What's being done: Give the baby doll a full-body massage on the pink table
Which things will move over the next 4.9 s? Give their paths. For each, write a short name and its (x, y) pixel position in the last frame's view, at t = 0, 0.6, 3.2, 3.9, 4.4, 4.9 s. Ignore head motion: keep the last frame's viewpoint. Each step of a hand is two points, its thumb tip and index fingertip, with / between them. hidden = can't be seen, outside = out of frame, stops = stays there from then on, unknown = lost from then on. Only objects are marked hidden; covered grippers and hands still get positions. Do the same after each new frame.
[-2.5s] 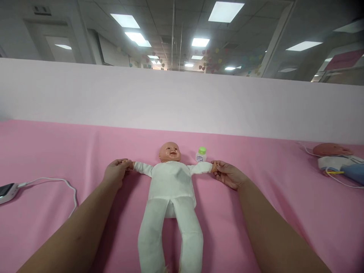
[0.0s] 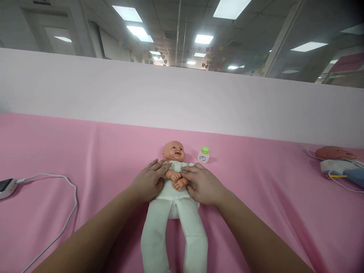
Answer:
left hand: (160, 180)/(172, 164) (145, 160)/(144, 161) (158, 171)/(159, 162) (158, 173)/(158, 165) (143, 164)/(141, 162) (142, 163)/(141, 162)
right hand: (189, 186)/(180, 181) (208, 162)/(213, 157) (193, 172)/(191, 159) (191, 175)/(189, 165) unknown

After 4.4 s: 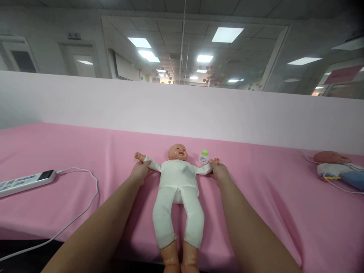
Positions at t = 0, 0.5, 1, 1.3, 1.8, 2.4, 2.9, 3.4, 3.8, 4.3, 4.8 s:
left hand: (152, 161)/(150, 160) (151, 160)/(150, 160) (168, 172)/(172, 162) (166, 173)/(172, 163) (151, 161)/(150, 160) (153, 158)/(151, 157) (167, 172)/(171, 164) (167, 171)/(170, 162) (157, 160)/(155, 163) (152, 158)/(152, 160) (169, 173)/(172, 164)

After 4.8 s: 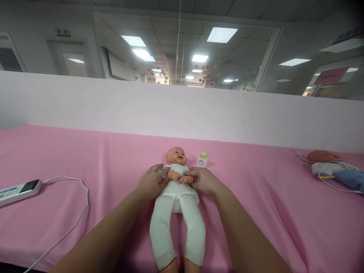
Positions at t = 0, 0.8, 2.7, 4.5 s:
left hand: (167, 179)/(170, 169) (146, 165)/(145, 164) (144, 170)/(139, 165) (148, 236)/(145, 212)
right hand: (186, 184)/(182, 181) (204, 165)/(206, 162) (211, 170)/(216, 167) (198, 164)/(203, 154)

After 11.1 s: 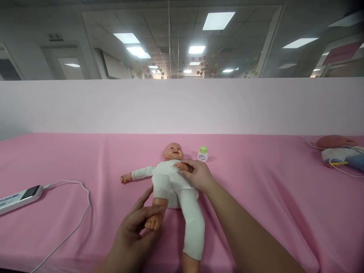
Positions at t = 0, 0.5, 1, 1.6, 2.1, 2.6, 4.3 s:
right hand: (182, 172)/(179, 163) (210, 165)/(213, 163) (189, 163)/(189, 156) (180, 172)/(179, 169) (209, 164)/(211, 168) (200, 157)/(203, 150) (199, 158)/(202, 151)

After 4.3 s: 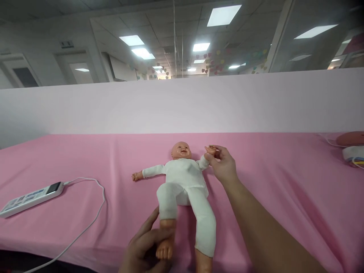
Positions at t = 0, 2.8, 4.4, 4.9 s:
left hand: (173, 246)/(174, 228) (148, 221)/(151, 222) (150, 159)/(149, 160) (146, 157)/(149, 160)
right hand: (208, 155)/(211, 148) (220, 163)/(224, 165) (224, 246)/(223, 228) unknown

